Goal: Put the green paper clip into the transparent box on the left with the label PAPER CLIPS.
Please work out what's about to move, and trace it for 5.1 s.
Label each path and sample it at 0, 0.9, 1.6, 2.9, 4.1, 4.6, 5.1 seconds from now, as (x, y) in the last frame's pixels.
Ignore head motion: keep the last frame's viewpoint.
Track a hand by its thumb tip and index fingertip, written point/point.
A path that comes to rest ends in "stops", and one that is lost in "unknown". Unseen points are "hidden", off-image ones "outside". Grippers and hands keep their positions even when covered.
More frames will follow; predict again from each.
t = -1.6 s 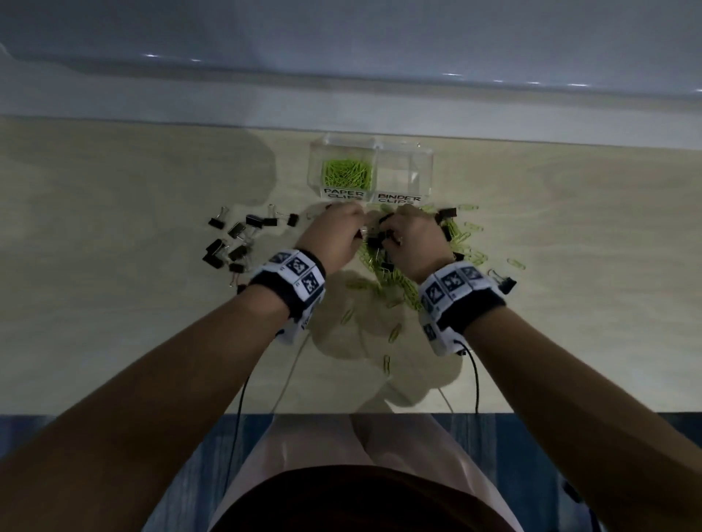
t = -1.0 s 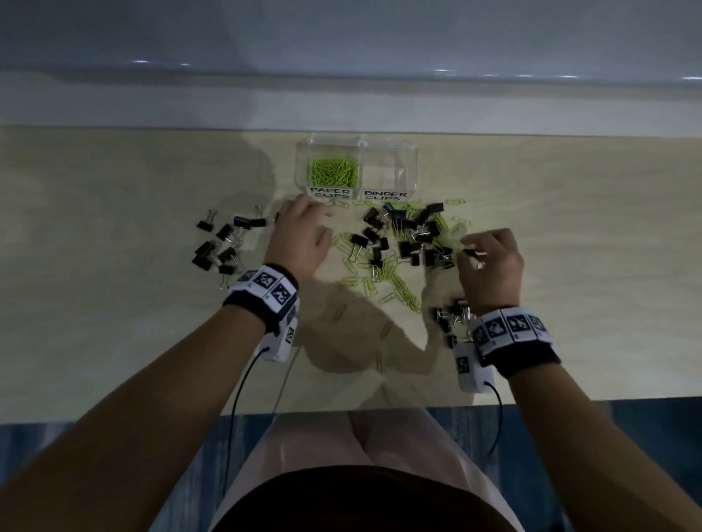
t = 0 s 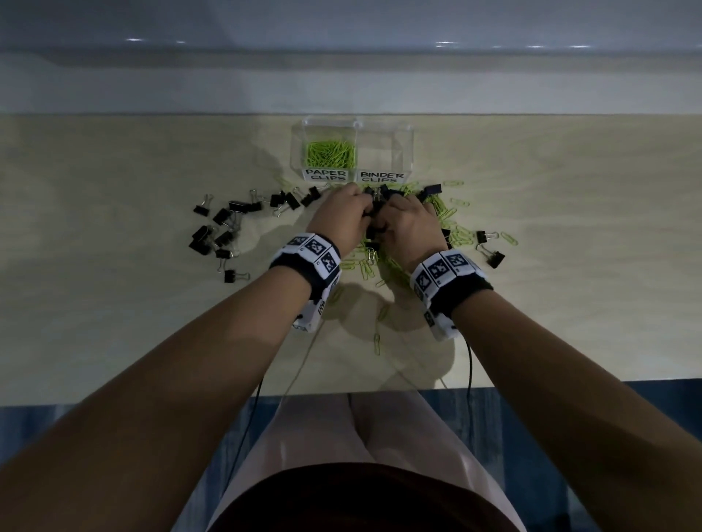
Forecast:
bunch of green paper clips: hidden hidden hidden hidden (356, 250) (326, 146) hidden
bunch of green paper clips: hidden hidden hidden hidden (372, 257) (373, 194) (350, 163)
left hand: (366, 218)/(365, 212) (380, 214)/(376, 196) (329, 208)/(339, 192) (279, 179)/(264, 175) (356, 255)/(358, 248) (330, 150)/(327, 145) (327, 185)/(336, 183)
right hand: (386, 232)/(384, 228) (427, 240)/(425, 234) (386, 243)/(378, 242) (381, 267)/(377, 259) (380, 268)/(365, 248) (378, 199)/(375, 193) (364, 159)/(351, 165)

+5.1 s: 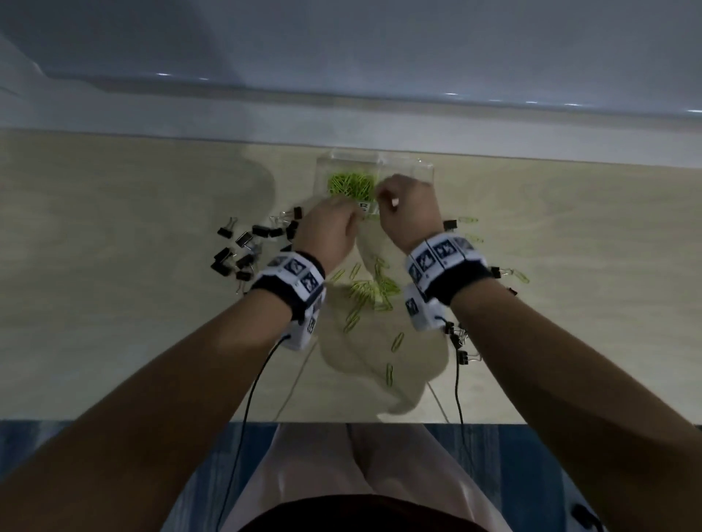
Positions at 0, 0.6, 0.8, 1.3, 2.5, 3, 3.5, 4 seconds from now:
bunch of green paper clips: hidden (362, 290) (360, 289) (368, 284) (372, 282) (364, 281) (354, 165) hidden
bunch of green paper clips: hidden (387, 290) (385, 288) (387, 286) (381, 284) (396, 278) (366, 172) hidden
left hand: (350, 216)/(358, 214) (364, 312)/(366, 264) (367, 318)/(357, 260) (362, 282)/(366, 273) (377, 296)/(372, 276) (357, 285)/(368, 273) (343, 172)/(353, 161) (393, 355)/(392, 327)
right hand: (388, 195)/(374, 199) (396, 297)/(379, 261) (378, 318)/(378, 260) (401, 283)/(395, 284) (392, 299)/(388, 292) (404, 299)/(395, 288) (378, 175)/(366, 173) (408, 331)/(401, 323)

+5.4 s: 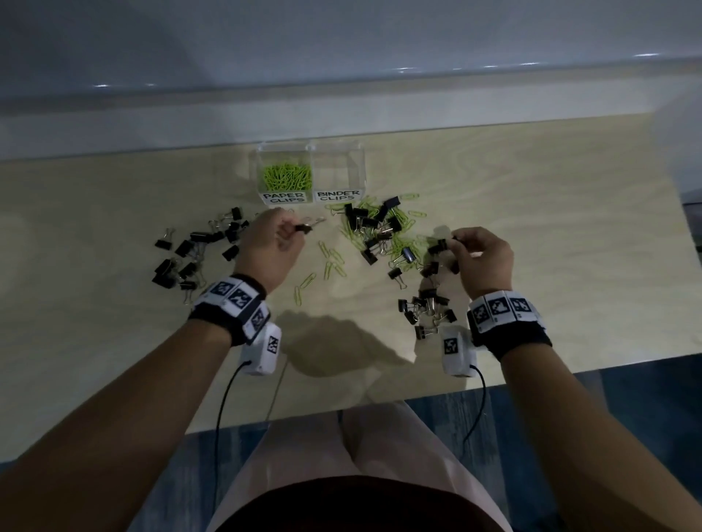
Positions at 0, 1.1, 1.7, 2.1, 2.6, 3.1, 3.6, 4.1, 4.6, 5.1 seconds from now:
black binder clip: (304, 228) (288, 224) (275, 234) hidden hidden hidden hidden hidden hidden hidden
black binder clip: hidden hidden hidden hidden hidden hidden hidden (393, 202) (395, 200) (438, 215)
left hand: (300, 231)/(296, 225) (296, 233)/(289, 218) (371, 251)/(368, 243) (322, 222)/(319, 227) (373, 231)/(365, 206) (357, 225)/(354, 226) (305, 223)/(307, 214) (343, 238)/(350, 220) (273, 224)/(266, 216) (344, 226)/(353, 212)
right hand: (452, 241)/(452, 238) (466, 256)/(474, 255) (382, 244)/(382, 235) (448, 228)/(443, 227) (400, 235)/(388, 223) (431, 235)/(439, 223) (382, 221)/(380, 209) (431, 213)/(436, 203) (390, 200)/(396, 198) (452, 205)/(454, 207)

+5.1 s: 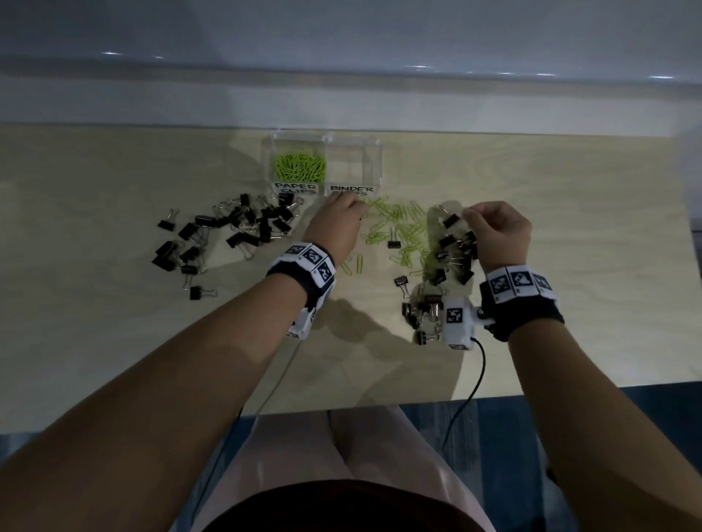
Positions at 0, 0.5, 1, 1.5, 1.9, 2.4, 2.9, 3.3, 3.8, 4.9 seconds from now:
bunch of green paper clips: hidden hidden hidden hidden (333, 264) (325, 264) (317, 224) (301, 151) hidden hidden
bunch of green paper clips: hidden hidden hidden hidden hidden (356, 264) (344, 197) hidden hidden hidden
bunch of green paper clips: hidden hidden hidden hidden hidden hidden hidden hidden (340, 271) (369, 233)
left hand: (354, 223)/(364, 209) (314, 226)/(320, 210) (367, 238)/(362, 231) (400, 252)/(411, 234) (324, 294)/(320, 240) (331, 277)/(329, 258) (321, 225)/(322, 223) (307, 140)/(303, 138) (302, 304)/(310, 265) (327, 262)/(327, 261)
right hand: (467, 212)/(469, 214) (393, 243)/(400, 243) (442, 262)/(442, 256) (438, 251)/(436, 239) (375, 250)/(389, 226) (356, 276)/(346, 259) (348, 204)/(350, 196) (356, 158)/(343, 157) (358, 277)/(342, 254) (368, 238)/(367, 230)

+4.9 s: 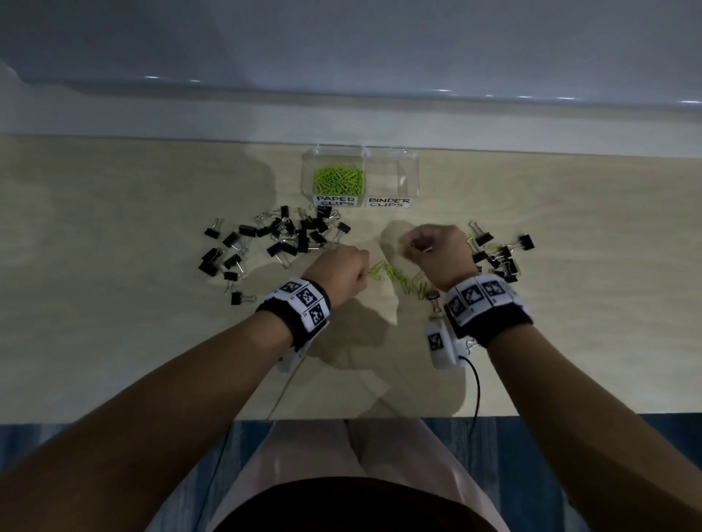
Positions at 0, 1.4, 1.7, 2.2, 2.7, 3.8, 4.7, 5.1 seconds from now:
left hand: (362, 273)/(362, 273) (419, 268)/(427, 250) (452, 271)/(463, 258) (422, 260)/(421, 257) (472, 244)/(480, 232) (429, 305)/(454, 289) (411, 311)/(439, 293) (420, 296)/(443, 282)
right hand: (403, 252)/(402, 244) (504, 279)/(493, 267) (518, 269)/(509, 264) (486, 282)/(469, 266) (512, 264)/(505, 259) (461, 288)/(455, 273) (473, 313)/(472, 299) (485, 298)/(481, 294)

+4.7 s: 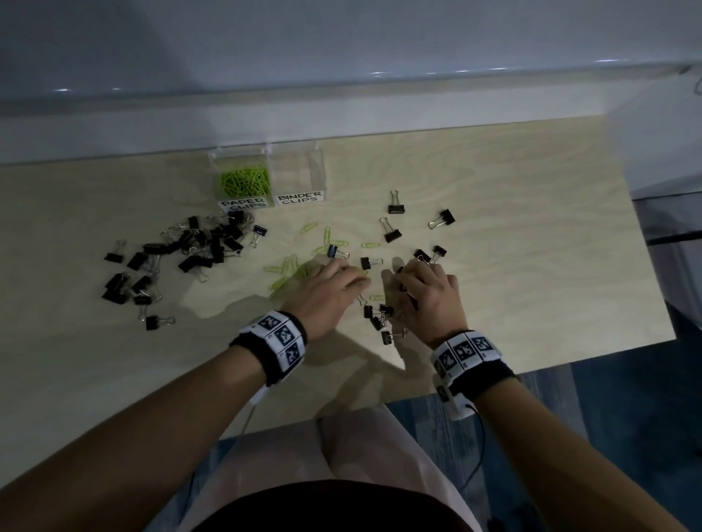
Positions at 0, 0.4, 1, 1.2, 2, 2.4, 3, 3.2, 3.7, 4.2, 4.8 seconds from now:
bunch of green paper clips: hidden hidden hidden hidden (318, 280) (275, 282) (288, 282) (283, 276) (232, 164) hidden hidden
bunch of green paper clips: hidden hidden (353, 276) (353, 276) (349, 271) (328, 273) (312, 275) (304, 237) hidden hidden hidden
left hand: (341, 305)/(365, 282) (345, 288)/(366, 270) (331, 262)/(341, 248) (332, 261)/(342, 247) (300, 288)/(310, 269) (281, 309)/(257, 260) (279, 280)/(279, 278) (275, 277)/(276, 277) (231, 162)/(230, 160) (285, 303)/(284, 259) (273, 279)/(280, 272)
right hand: (398, 297)/(397, 283) (410, 280)/(406, 276) (406, 270)/(407, 269) (392, 264)/(387, 257) (356, 284)/(354, 284) (321, 304)/(328, 252) (321, 283)/(316, 276) (301, 243)/(302, 237) (295, 183)/(277, 178) (310, 306)/(316, 270) (313, 284)/(309, 284)

